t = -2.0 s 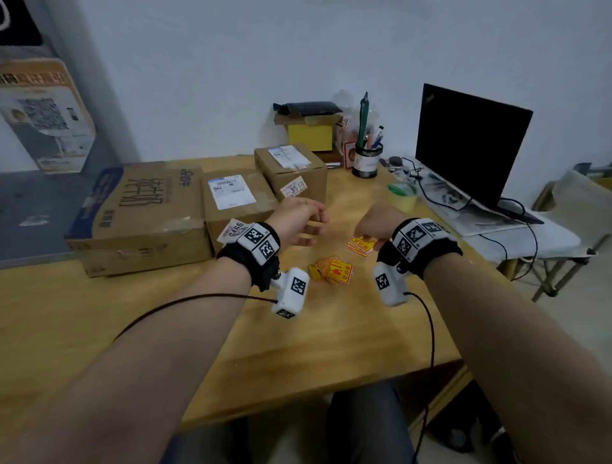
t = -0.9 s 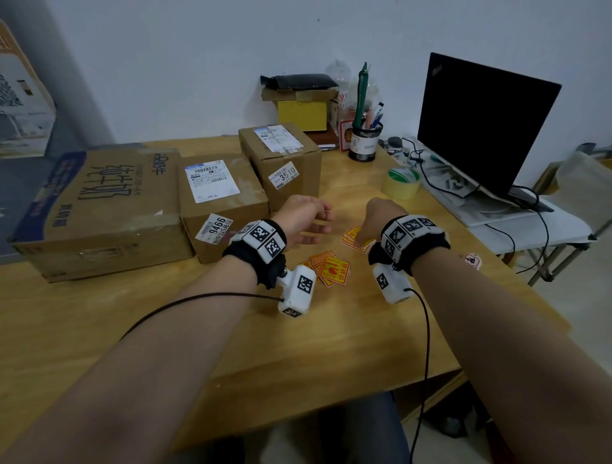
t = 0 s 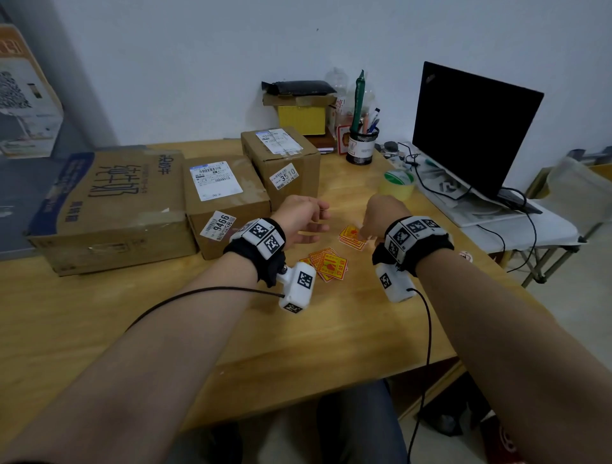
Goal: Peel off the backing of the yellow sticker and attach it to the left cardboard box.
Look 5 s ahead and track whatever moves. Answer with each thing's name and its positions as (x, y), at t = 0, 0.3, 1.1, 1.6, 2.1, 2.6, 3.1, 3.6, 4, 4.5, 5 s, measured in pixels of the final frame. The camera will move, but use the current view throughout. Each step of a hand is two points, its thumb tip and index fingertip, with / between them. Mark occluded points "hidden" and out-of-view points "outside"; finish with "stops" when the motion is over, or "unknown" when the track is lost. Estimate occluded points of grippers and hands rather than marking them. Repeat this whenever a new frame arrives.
yellow fragile sticker: (352, 238) (355, 216) (273, 155) (250, 157) (254, 160) (254, 151) (258, 149) (260, 151) (259, 156) (253, 149) (253, 153)
yellow fragile sticker: hidden (344, 237) (335, 236) (329, 236) stops
white sticker backing paper: hidden hidden hidden hidden hidden hidden hidden hidden hidden (275, 155) (309, 216)
left hand: (313, 221)/(329, 209) (312, 219)/(327, 208) (258, 139)/(264, 146) (237, 148)/(232, 141) (240, 147)/(253, 139) (248, 141)/(255, 138) (252, 142)/(259, 137) (254, 143)/(262, 141) (253, 141)/(261, 143) (235, 141)/(243, 144) (228, 146)/(243, 143)
right hand: (356, 240)/(370, 231) (351, 226)/(372, 217) (303, 142)/(297, 134) (258, 155)/(258, 161) (262, 148)/(264, 154) (257, 143)/(255, 145) (263, 141)/(258, 146) (265, 143)/(262, 150) (265, 145)/(262, 150) (288, 156)/(286, 163) (296, 149)/(294, 156)

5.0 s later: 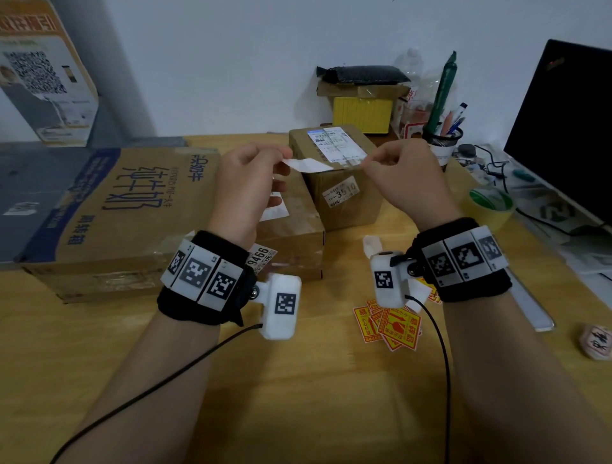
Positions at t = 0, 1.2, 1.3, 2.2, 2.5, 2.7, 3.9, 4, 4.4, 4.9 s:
yellow fragile sticker: (307, 166) (275, 162) (267, 168) (267, 196) (269, 212) (270, 213) (271, 217) stops
left hand: (275, 155)/(296, 152) (256, 150)/(256, 156) (254, 156)/(249, 161) (255, 186)/(231, 188) (261, 201)/(244, 201) (263, 204)/(245, 205) (235, 177)/(239, 195) (235, 174)/(244, 190) (235, 155)/(253, 178) (249, 165)/(256, 179)
right hand: (364, 160)/(360, 170) (291, 160)/(290, 172) (284, 166)/(282, 176) (284, 179)/(287, 191) (281, 198)/(289, 210) (281, 199)/(289, 211) (276, 210)/(290, 214) (272, 186)/(275, 206) (264, 191)/(249, 210) (266, 194)/(255, 216)

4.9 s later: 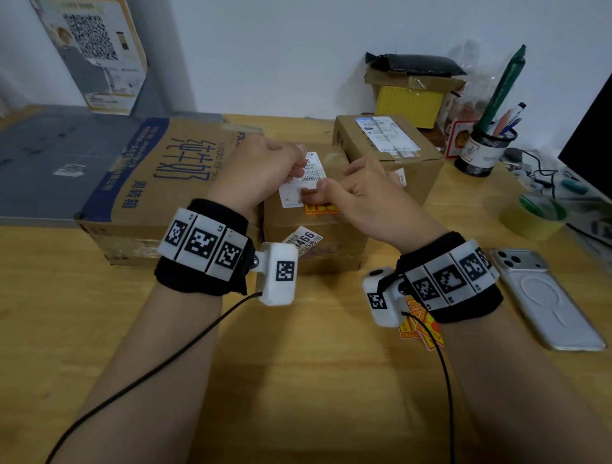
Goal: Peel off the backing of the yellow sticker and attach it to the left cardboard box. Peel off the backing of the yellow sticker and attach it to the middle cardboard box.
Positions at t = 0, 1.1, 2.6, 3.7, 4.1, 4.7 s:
small cardboard box labeled 3510: (388, 160) (388, 160) (388, 160) (346, 229) (349, 224) (349, 224)
left hand: (304, 147)/(309, 161) (308, 147)/(313, 163) (270, 103)/(311, 145) (330, 152)/(328, 188) (392, 176)/(400, 194) (451, 211)/(466, 231)
right hand: (319, 177)/(304, 199) (343, 182)/(341, 212) (342, 142)/(330, 139) (397, 212)/(369, 199) (453, 257)/(464, 266) (446, 313)/(467, 300)

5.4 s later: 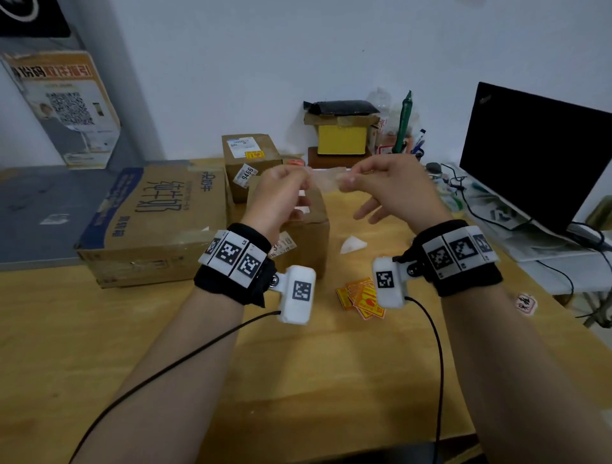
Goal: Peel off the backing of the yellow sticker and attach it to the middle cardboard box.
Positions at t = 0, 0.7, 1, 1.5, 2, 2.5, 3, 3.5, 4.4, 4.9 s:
yellow fragile sticker: (327, 179) (293, 172) (291, 174) (294, 167) (291, 162) (293, 162) (296, 170) (298, 169) (297, 173) (289, 160)
left hand: (308, 168)/(314, 174) (289, 170)/(277, 161) (286, 168)/(280, 160) (291, 159)/(295, 155) (285, 153)/(292, 150) (287, 154)/(295, 153) (291, 157)/(300, 158) (294, 158)/(300, 163) (288, 156)/(294, 168) (272, 149)/(280, 156)
right hand: (347, 174)/(348, 180) (302, 175)/(303, 165) (301, 174)/(302, 183) (300, 169)/(302, 169) (297, 166)/(296, 164) (300, 164)/(297, 165) (300, 165)/(300, 170) (303, 163)/(303, 170) (299, 150)/(305, 178) (319, 165)/(323, 179)

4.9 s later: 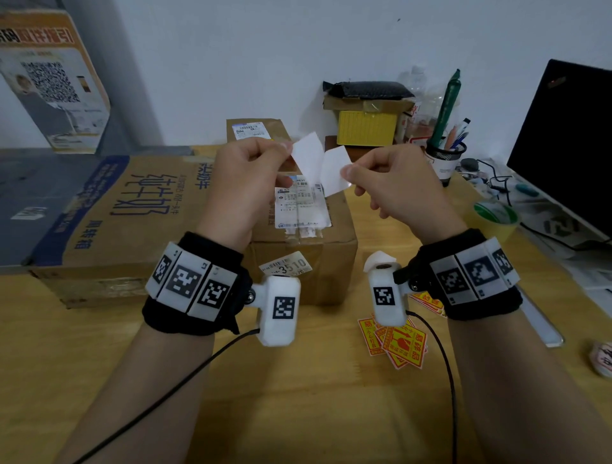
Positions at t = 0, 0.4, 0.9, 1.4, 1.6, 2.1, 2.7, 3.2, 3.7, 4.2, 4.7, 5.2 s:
yellow fragile sticker: (308, 157) (313, 169) (304, 161) (308, 160) (315, 162) (318, 197) (303, 219) (302, 218) (304, 220) (302, 223) stops
left hand: (284, 140)/(296, 151) (282, 152)/(298, 151) (272, 154)/(291, 150) (272, 126)/(303, 146) (296, 152)/(304, 151) (304, 183)/(296, 172) (296, 211)/(288, 202) (296, 210)/(282, 209) (299, 215)/(286, 212) (299, 218)/(286, 216) stops
right hand: (346, 164)/(350, 183) (372, 194)/(363, 185) (332, 183)/(325, 165) (326, 160)/(326, 169) (335, 157)/(329, 175) (328, 189)/(351, 206) (312, 213)/(329, 224) (310, 211)/(323, 225) (311, 211)/(327, 225) (308, 216)/(326, 229) (304, 222)/(325, 230) (306, 224)/(338, 225)

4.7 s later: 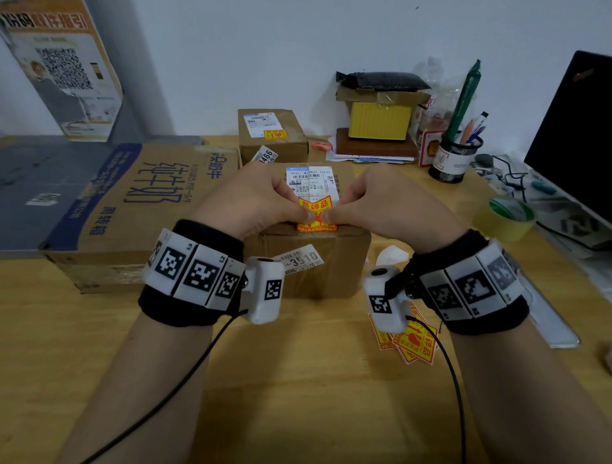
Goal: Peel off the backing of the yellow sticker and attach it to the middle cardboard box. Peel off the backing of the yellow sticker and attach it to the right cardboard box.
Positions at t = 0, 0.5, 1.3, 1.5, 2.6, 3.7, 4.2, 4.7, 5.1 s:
small cardboard box labeled 3510: (315, 233) (315, 233) (315, 233) (315, 233) (315, 233) (315, 233) (313, 216) (380, 155) (375, 172)
yellow fragile sticker: (317, 214) (316, 217) (315, 220) (315, 220) (315, 220) (315, 220) (318, 207) (387, 157) (385, 152)
left hand: (317, 215)/(299, 211) (314, 213)/(297, 211) (279, 144)/(289, 168) (284, 145)/(293, 170) (296, 160)/(299, 176) (299, 192)/(302, 188) (269, 211)/(282, 204) (339, 173)/(356, 145) (350, 169)/(356, 154)
right hand: (318, 214)/(339, 222) (320, 216)/(352, 217) (305, 182)/(296, 226) (303, 182)/(292, 218) (331, 180)/(326, 219) (350, 194)/(342, 225) (361, 217)/(356, 218) (420, 169)/(414, 155) (405, 181)/(406, 167)

